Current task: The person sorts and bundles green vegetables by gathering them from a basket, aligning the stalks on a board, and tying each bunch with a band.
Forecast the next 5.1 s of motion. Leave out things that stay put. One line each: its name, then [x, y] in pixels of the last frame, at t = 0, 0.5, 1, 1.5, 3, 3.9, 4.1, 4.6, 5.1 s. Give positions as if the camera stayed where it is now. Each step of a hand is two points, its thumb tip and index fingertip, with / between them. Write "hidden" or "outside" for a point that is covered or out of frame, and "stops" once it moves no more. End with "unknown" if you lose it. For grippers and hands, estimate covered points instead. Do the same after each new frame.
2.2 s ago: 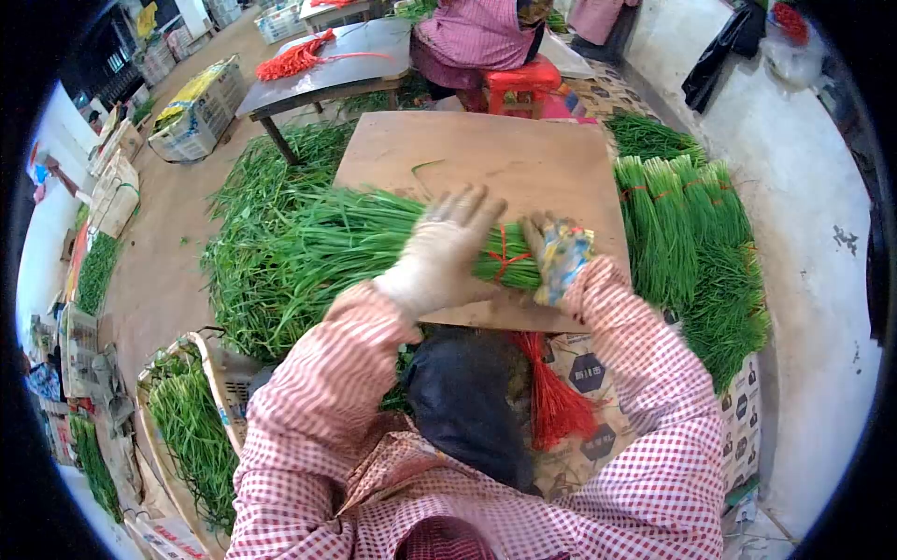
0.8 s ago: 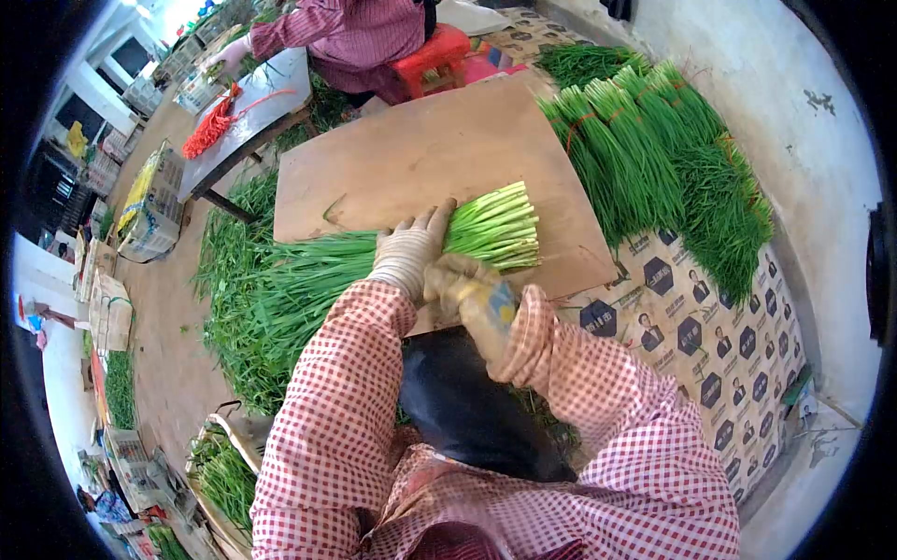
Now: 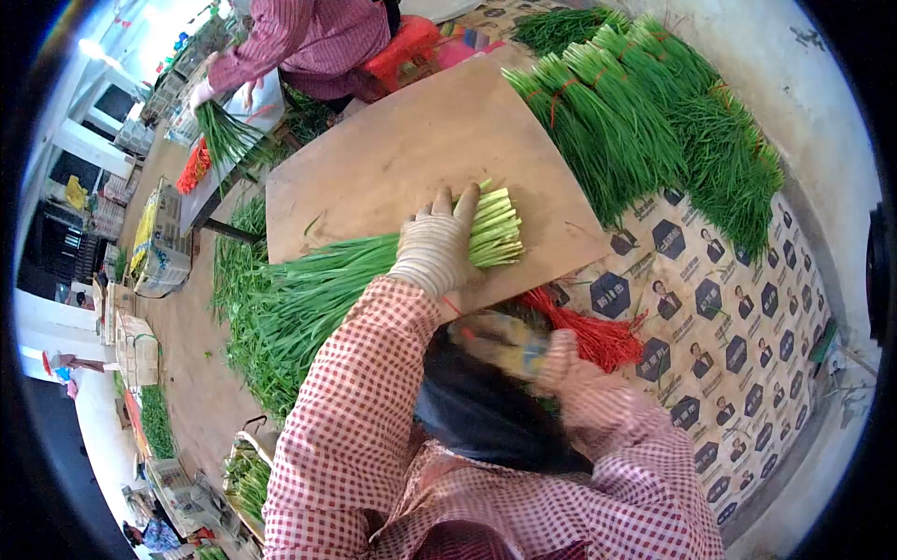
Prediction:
tied bundle of green stalks: [381, 266] [370, 253] [366, 264] [338, 332] [267, 482] [306, 462] [310, 460] [305, 457] [290, 457]
red tie band: [451, 304] [462, 308] [482, 331] [433, 359] [296, 485] [312, 480] [313, 475] [306, 466] [284, 454]
left hand: [476, 276]/[465, 188] [474, 245]/[450, 199] [458, 274]/[437, 179] [364, 347]/[306, 284] [280, 492]/[257, 424] [294, 487]/[301, 424] [294, 483]/[303, 422] [289, 476]/[301, 419] [270, 466]/[264, 412]
right hand: [467, 345]/[462, 334] [476, 189]/[502, 163] [547, 138]/[552, 142] [563, 198]/[527, 177] [239, 483]/[228, 450] [267, 444]/[252, 413] [279, 431]/[246, 400] [227, 295]/[230, 269] [216, 397]/[222, 394]

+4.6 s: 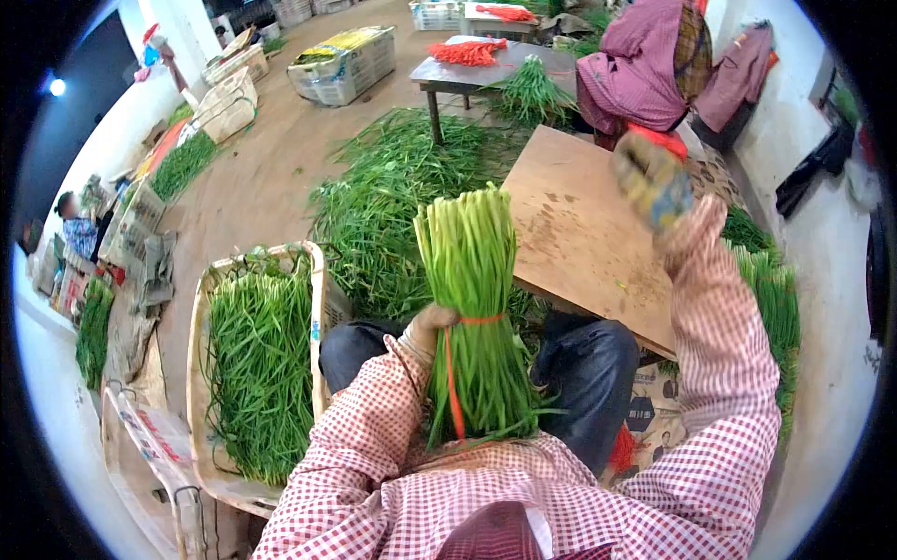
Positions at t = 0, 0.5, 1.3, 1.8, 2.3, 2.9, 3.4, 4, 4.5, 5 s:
tied bundle of green stalks: [474, 315] [464, 298] [406, 264] [432, 282] [403, 220] [647, 221] [663, 362] [611, 498] [727, 515] [751, 449]
red tie band: [462, 322] [463, 295] [368, 220] [343, 217] [301, 194] [757, 275] [767, 364] [686, 467] [786, 485] hidden
left hand: [451, 316]/[497, 287] [460, 291]/[474, 251] [340, 216]/[372, 191] [316, 219]/[348, 200] [274, 203]/[303, 184] [764, 271]/[761, 245] [741, 401]/[739, 380] [669, 463]/[675, 439] [636, 313]/[642, 298] [666, 357]/[700, 337]
right hand: [592, 171]/[591, 161] [531, 202]/[534, 207] [484, 396]/[474, 370] [590, 353]/[592, 329] [542, 424]/[539, 402] [707, 353]/[787, 310] [741, 455]/[766, 403] [653, 519]/[654, 505] [763, 512]/[777, 522] [584, 505]/[594, 504]

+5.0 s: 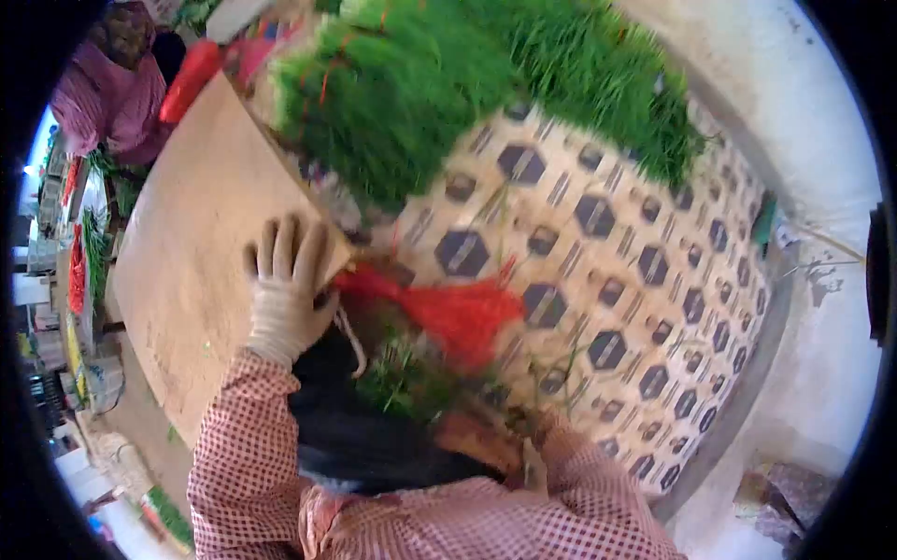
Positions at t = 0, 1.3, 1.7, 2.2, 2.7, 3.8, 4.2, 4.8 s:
red tie band: hidden hidden hidden [205, 281] hidden [168, 393] stops
left hand: [326, 290]/[316, 222] [329, 290]/[320, 220] [280, 314]/[249, 261] [227, 520]/[211, 514] outside [270, 519]/[252, 539] [271, 523]/[258, 545] [272, 525]/[262, 548]
right hand: [535, 371]/[546, 353] [514, 392]/[520, 385] [452, 384]/[449, 364] [181, 194]/[172, 184] [184, 391]/[166, 343] [279, 502]/[278, 490] [254, 514]/[248, 504] [231, 525]/[229, 510]

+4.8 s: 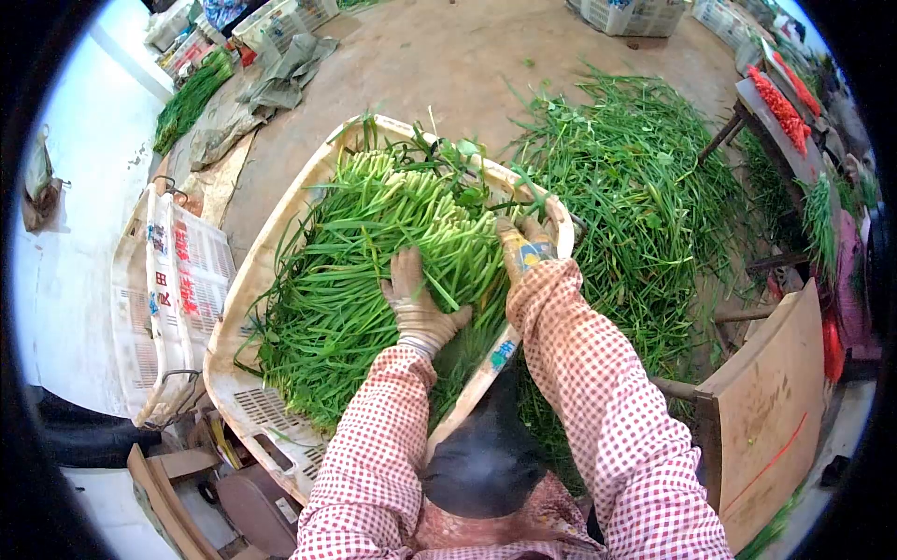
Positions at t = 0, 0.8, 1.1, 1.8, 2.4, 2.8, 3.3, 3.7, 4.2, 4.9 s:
loose bunch of green stalks: [469, 280] [462, 271] [451, 284] [432, 295] [426, 291] [438, 326] [476, 342] [483, 348] [462, 375] [723, 479]
left hand: [468, 311]/[411, 247] [473, 324]/[437, 266] [468, 326]/[415, 273] [433, 307]/[394, 262] [431, 316]/[380, 270] [401, 323]/[415, 293] [432, 380]/[398, 322] [467, 384]/[439, 323] [415, 360]/[389, 320] [402, 387]/[378, 346]
right hand: [491, 220]/[509, 218] [474, 236]/[557, 208] [451, 257]/[481, 247] [473, 259]/[517, 242] [446, 271]/[442, 261] [453, 384]/[468, 277] [455, 345]/[474, 283] [442, 398]/[482, 292] [453, 367]/[456, 316] [814, 427]/[839, 358]

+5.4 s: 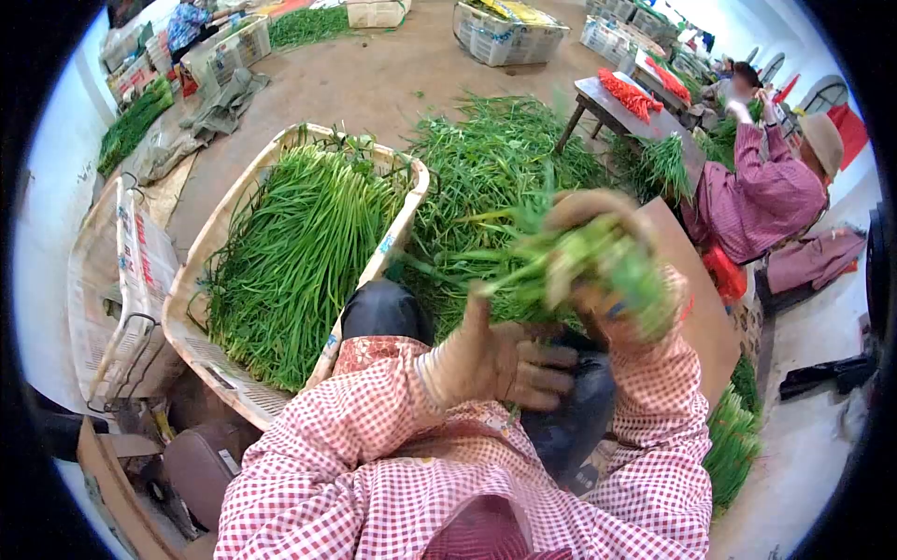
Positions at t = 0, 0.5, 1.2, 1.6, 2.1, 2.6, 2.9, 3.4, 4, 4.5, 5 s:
loose bunch of green stalks: [547, 273] [504, 248] [719, 189] [694, 210] [560, 200] [523, 292] [507, 300] [464, 383] [441, 367] [448, 370] [450, 371]
few stray green leaves: hidden hidden hidden hidden hidden hidden hidden hidden [478, 360] [600, 241] [509, 311]
left hand: [490, 293]/[566, 321] [472, 241]/[525, 229] [684, 277]/[692, 206] [671, 277]/[682, 241] [544, 261]/[546, 268] [505, 313]/[523, 316] [487, 357]/[507, 316] [437, 450]/[455, 407] [431, 440]/[436, 405] [429, 437]/[438, 405] [439, 439]/[441, 399]
right hand: [561, 275]/[560, 206] [460, 380]/[414, 380] [707, 231]/[707, 201] [702, 240]/[711, 213] [601, 264]/[593, 201] [500, 405]/[487, 384] [609, 332]/[569, 306] [583, 273]/[571, 280] [492, 374]/[517, 323] [555, 283]/[552, 277] [494, 336]/[478, 334]

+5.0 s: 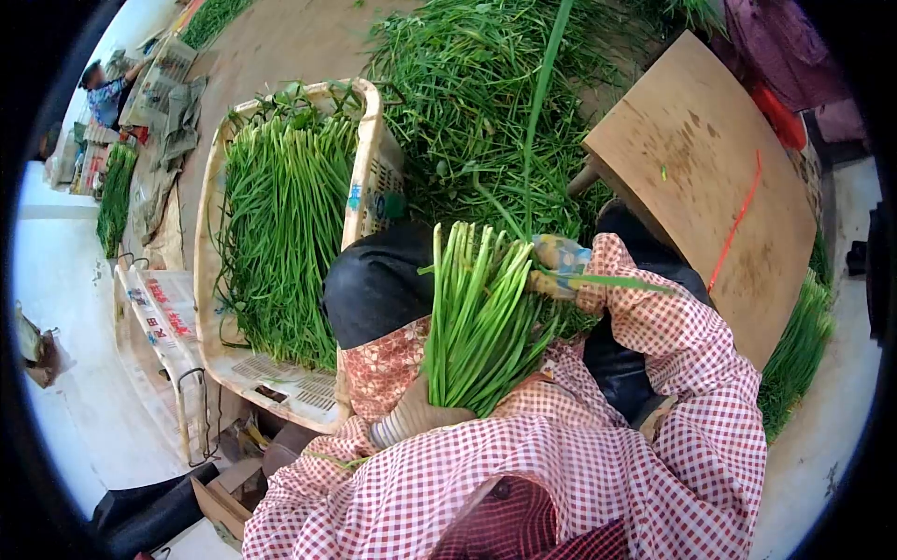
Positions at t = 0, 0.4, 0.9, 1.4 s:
loose bunch of green stalks: [474, 329] [489, 331] [500, 333] [512, 334]
few stray green leaves: [533, 224] [622, 301] [551, 178] [553, 157]
left hand: [475, 418]/[472, 363] [488, 381]/[480, 334] [476, 359]/[487, 343] [490, 406]/[484, 351]
right hand: [520, 262]/[501, 263] [519, 268]/[507, 255] [529, 236]/[523, 224] [543, 224]/[537, 212]

